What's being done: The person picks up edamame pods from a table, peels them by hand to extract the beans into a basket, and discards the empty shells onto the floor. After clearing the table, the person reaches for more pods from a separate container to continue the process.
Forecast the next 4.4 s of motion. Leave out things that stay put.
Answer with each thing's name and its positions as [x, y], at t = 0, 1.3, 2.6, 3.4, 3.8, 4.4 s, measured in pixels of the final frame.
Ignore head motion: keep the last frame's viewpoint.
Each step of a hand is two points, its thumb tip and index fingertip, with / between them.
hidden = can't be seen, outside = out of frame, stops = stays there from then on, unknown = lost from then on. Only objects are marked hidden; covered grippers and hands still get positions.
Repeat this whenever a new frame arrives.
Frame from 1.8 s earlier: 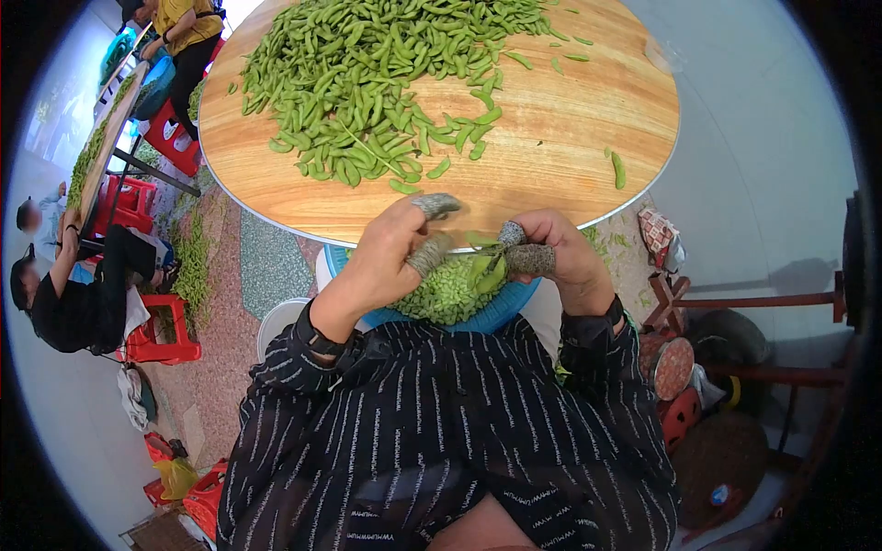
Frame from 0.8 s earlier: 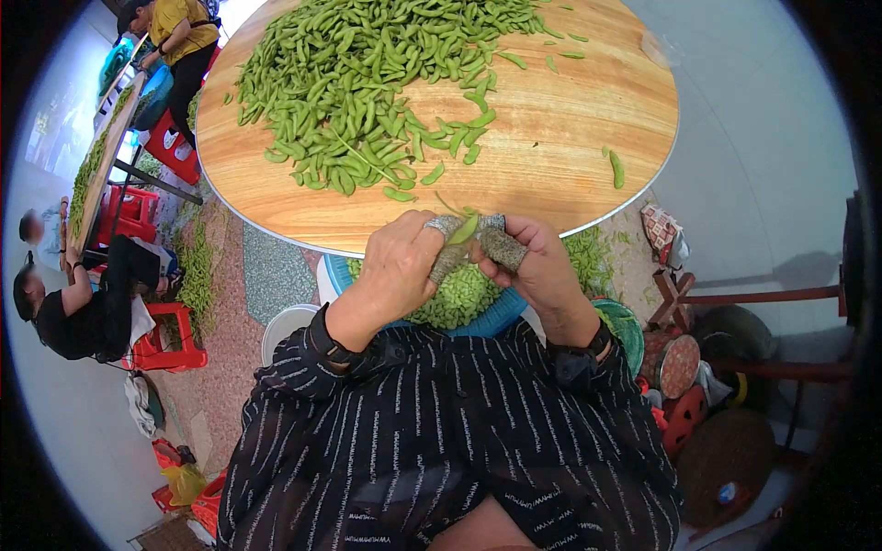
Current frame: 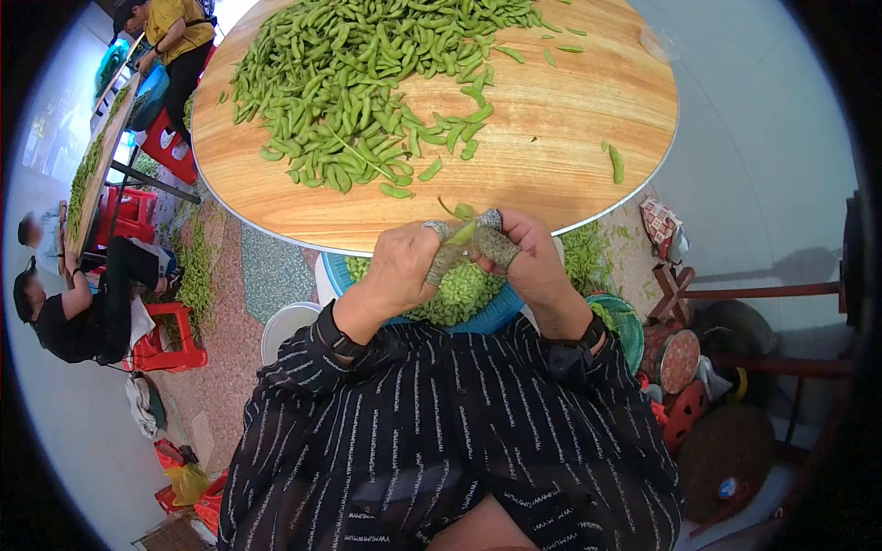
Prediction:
green edamame pod: [397, 191] [397, 191] [397, 191] [430, 210] [447, 219] [448, 226]
left hand: [443, 260]/[452, 232] [431, 223]/[445, 239] [437, 249]/[447, 244] [384, 194]/[385, 182] [432, 238]/[430, 219] [439, 247]/[437, 221]
right hand: [476, 240]/[470, 238] [460, 249]/[454, 243] [471, 264]/[470, 252] [580, 304]/[578, 302] [463, 227]/[449, 217] [461, 241]/[456, 242]

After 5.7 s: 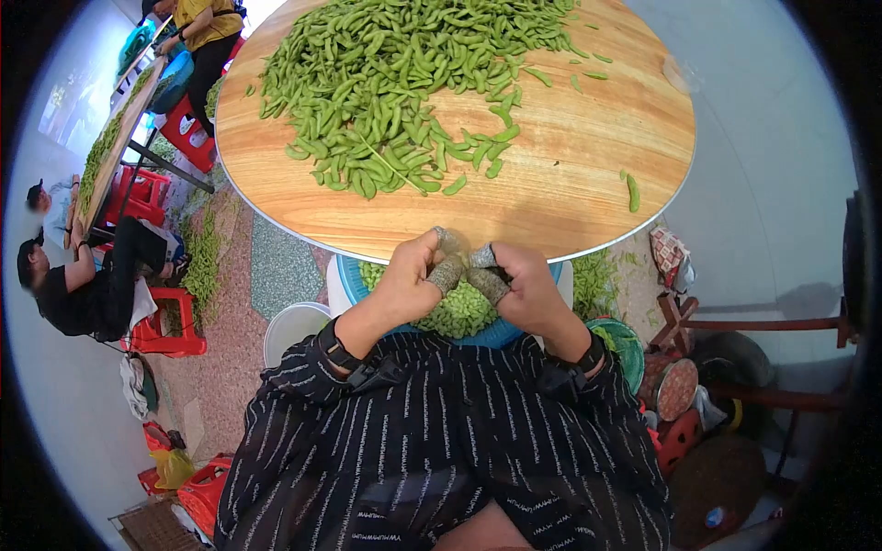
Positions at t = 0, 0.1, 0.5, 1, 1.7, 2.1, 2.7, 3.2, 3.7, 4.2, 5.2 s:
green edamame pod: [462, 255] [461, 260] [462, 282] hidden hidden hidden hidden hidden hidden hidden hidden
green edamame pod: hidden hidden hidden hidden [455, 180] [461, 223] [465, 228] [466, 232] [472, 243] stops
left hand: [458, 265]/[459, 251] [457, 273]/[462, 263] [458, 283]/[473, 268] [416, 191]/[413, 173] [445, 192]/[444, 175] [435, 252]/[439, 232] [432, 262]/[445, 236] [455, 253]/[453, 236] [453, 267]/[453, 244] [449, 276]/[455, 246] [459, 262]/[456, 250]
right hand: [487, 283]/[478, 268] [484, 290]/[479, 275] [478, 295]/[473, 282] [622, 336]/[626, 328] [515, 240]/[497, 236] [484, 248]/[470, 242] [477, 252]/[470, 244] [490, 247]/[479, 242] [489, 266]/[478, 250] [481, 263]/[473, 254] [477, 258]/[467, 252]

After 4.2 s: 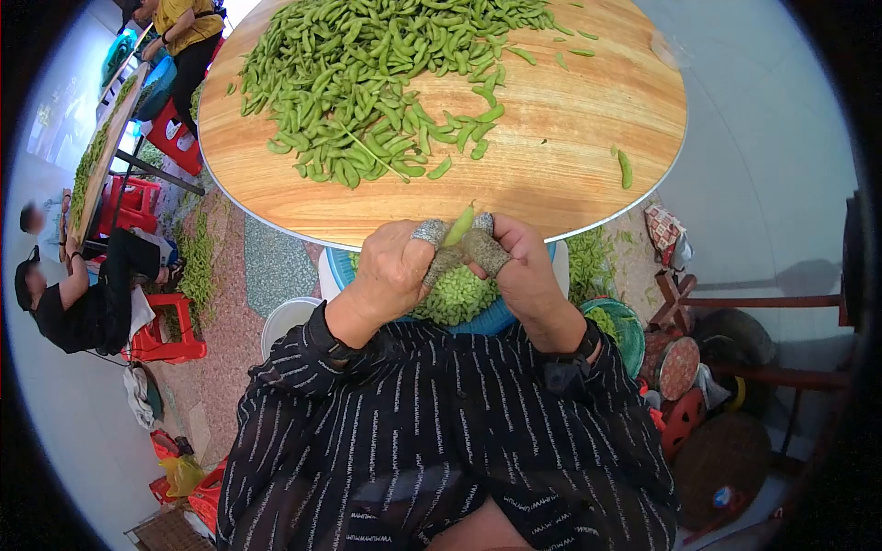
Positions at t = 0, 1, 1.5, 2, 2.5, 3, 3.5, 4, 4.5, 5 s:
green edamame pod: [459, 227] [453, 227] [452, 230] [448, 230] [449, 227] [452, 242] [449, 245] [447, 248] [440, 251] [445, 260]
left hand: [436, 262]/[440, 231] [445, 248]/[442, 235] [443, 255]/[441, 240] [431, 231]/[441, 239] [426, 268]/[434, 232] [440, 267]/[440, 239] [440, 268]/[436, 248] [425, 234]/[444, 255] [427, 247]/[431, 268] [435, 272]/[431, 284]
right hand: [468, 247]/[459, 238] [463, 242]/[453, 237] [461, 247]/[451, 242] [462, 245]/[452, 234] [472, 248]/[463, 241] [472, 252]/[463, 252] [462, 252]/[455, 249] [461, 253]/[448, 247] [452, 255]/[446, 256] [455, 259]/[453, 261]

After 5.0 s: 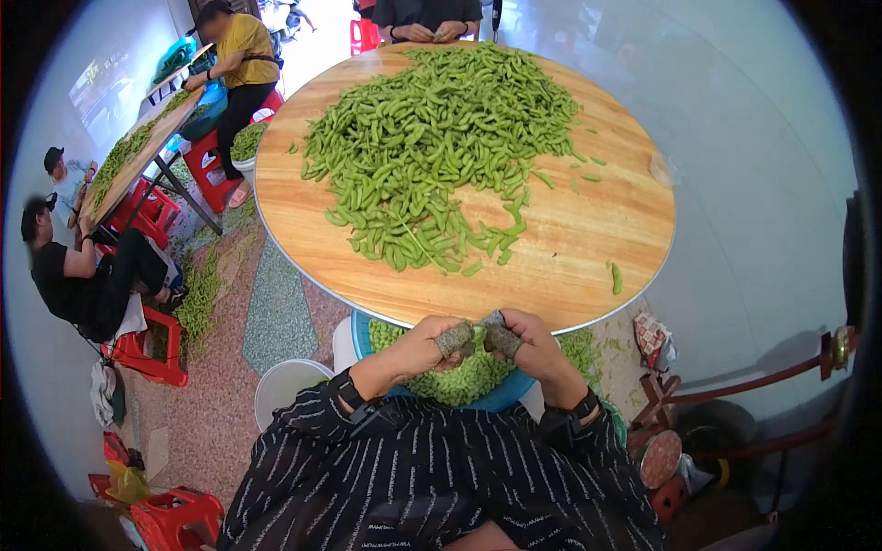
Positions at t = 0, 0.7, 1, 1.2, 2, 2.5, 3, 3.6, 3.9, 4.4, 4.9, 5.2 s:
green edamame pod: [478, 335] [448, 341] [472, 336] [479, 331] [480, 322] [478, 326] [473, 341] [470, 356] hidden hidden hidden hidden
green edamame pod: hidden hidden hidden hidden hidden hidden hidden hidden hidden hidden [489, 243] [490, 295]
left hand: [470, 343]/[465, 352] [448, 350]/[453, 336] [454, 336]/[461, 324] [473, 348]/[478, 334] [473, 339]/[478, 336] [466, 334]/[472, 324] [463, 352]/[468, 336] [448, 364]/[463, 343] [451, 374]/[471, 367] [428, 218]/[443, 208] [477, 248]/[477, 245] [474, 305]/[475, 295]
right hand: [487, 334]/[483, 337] [469, 359]/[461, 345] [492, 334]/[484, 337] [502, 330]/[492, 329] [486, 336]/[481, 330] [486, 339]/[484, 331] [477, 358]/[479, 344] [484, 360]/[478, 348] [583, 385]/[585, 373] [588, 410]/[592, 406] [541, 331]/[533, 323] [501, 317]/[492, 315]

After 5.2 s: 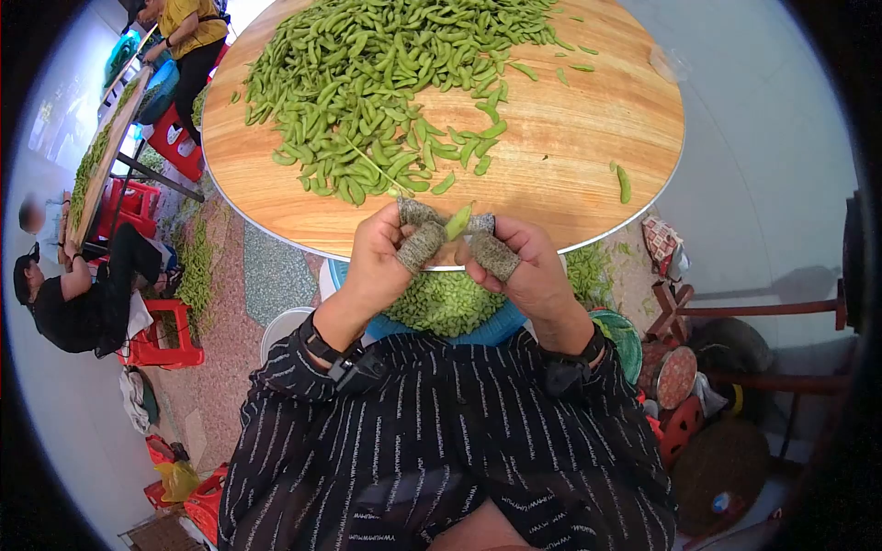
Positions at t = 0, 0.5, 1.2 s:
green edamame pod: [458, 223] [462, 226] [456, 244]
left hand: [437, 238]/[439, 225] [447, 243]/[443, 228] [431, 239]/[452, 249]

